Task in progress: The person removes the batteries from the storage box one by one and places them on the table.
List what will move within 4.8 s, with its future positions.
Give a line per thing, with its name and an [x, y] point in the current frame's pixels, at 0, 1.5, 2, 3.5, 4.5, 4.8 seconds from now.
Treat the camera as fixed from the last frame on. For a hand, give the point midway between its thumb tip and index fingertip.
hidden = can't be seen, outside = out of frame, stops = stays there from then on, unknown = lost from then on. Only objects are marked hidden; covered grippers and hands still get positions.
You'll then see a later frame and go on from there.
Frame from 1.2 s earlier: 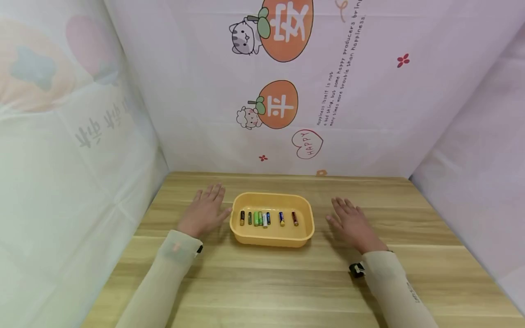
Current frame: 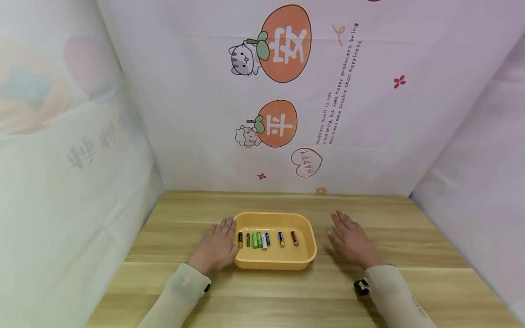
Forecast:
red battery: [294, 239] [294, 239] [294, 239] [297, 236] [281, 237] [281, 235]
right hand: [335, 223] [317, 215] [308, 215] [291, 224] [285, 231] [284, 241]

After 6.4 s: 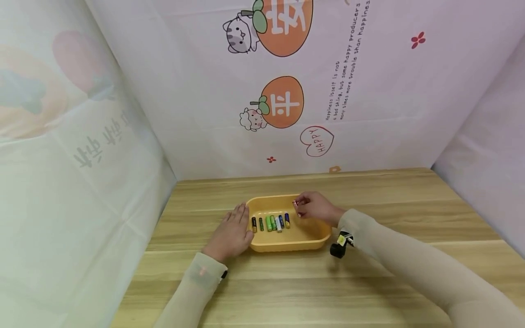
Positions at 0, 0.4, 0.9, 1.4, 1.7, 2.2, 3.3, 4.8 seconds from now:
red battery: [296, 208] [299, 207] [306, 204] [320, 200] [325, 201] [336, 207] [352, 214] [355, 216]
right hand: [301, 206] [303, 204] [310, 200] [324, 197] [329, 198] [339, 203] [356, 210] [360, 213]

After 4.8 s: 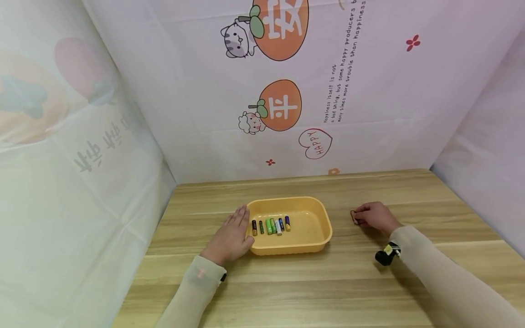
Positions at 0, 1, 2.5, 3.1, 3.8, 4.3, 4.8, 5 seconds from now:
right hand: [359, 214] [361, 209] [330, 196] [314, 197] [304, 203] [300, 206] [297, 207] [295, 210]

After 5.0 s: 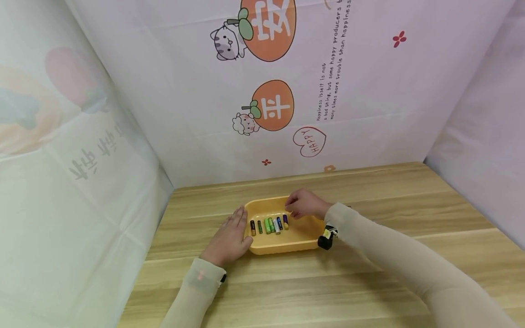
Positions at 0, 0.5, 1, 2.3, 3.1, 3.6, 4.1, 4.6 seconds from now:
right hand: [291, 209] [286, 214] [284, 219] [290, 222] [286, 220] [289, 217] [290, 217] [294, 212]

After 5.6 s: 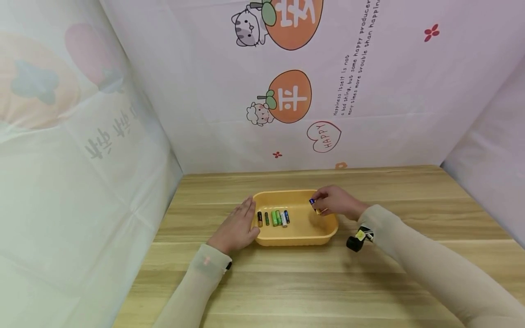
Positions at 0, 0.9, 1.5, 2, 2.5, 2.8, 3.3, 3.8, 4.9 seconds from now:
blue and yellow battery: [315, 206] [329, 203] [340, 204] [347, 204] [354, 205] [357, 206] [361, 206] [364, 207] [369, 209]
right hand: [318, 204] [331, 200] [341, 199] [349, 200] [357, 201] [360, 201] [365, 201] [368, 201] [371, 206]

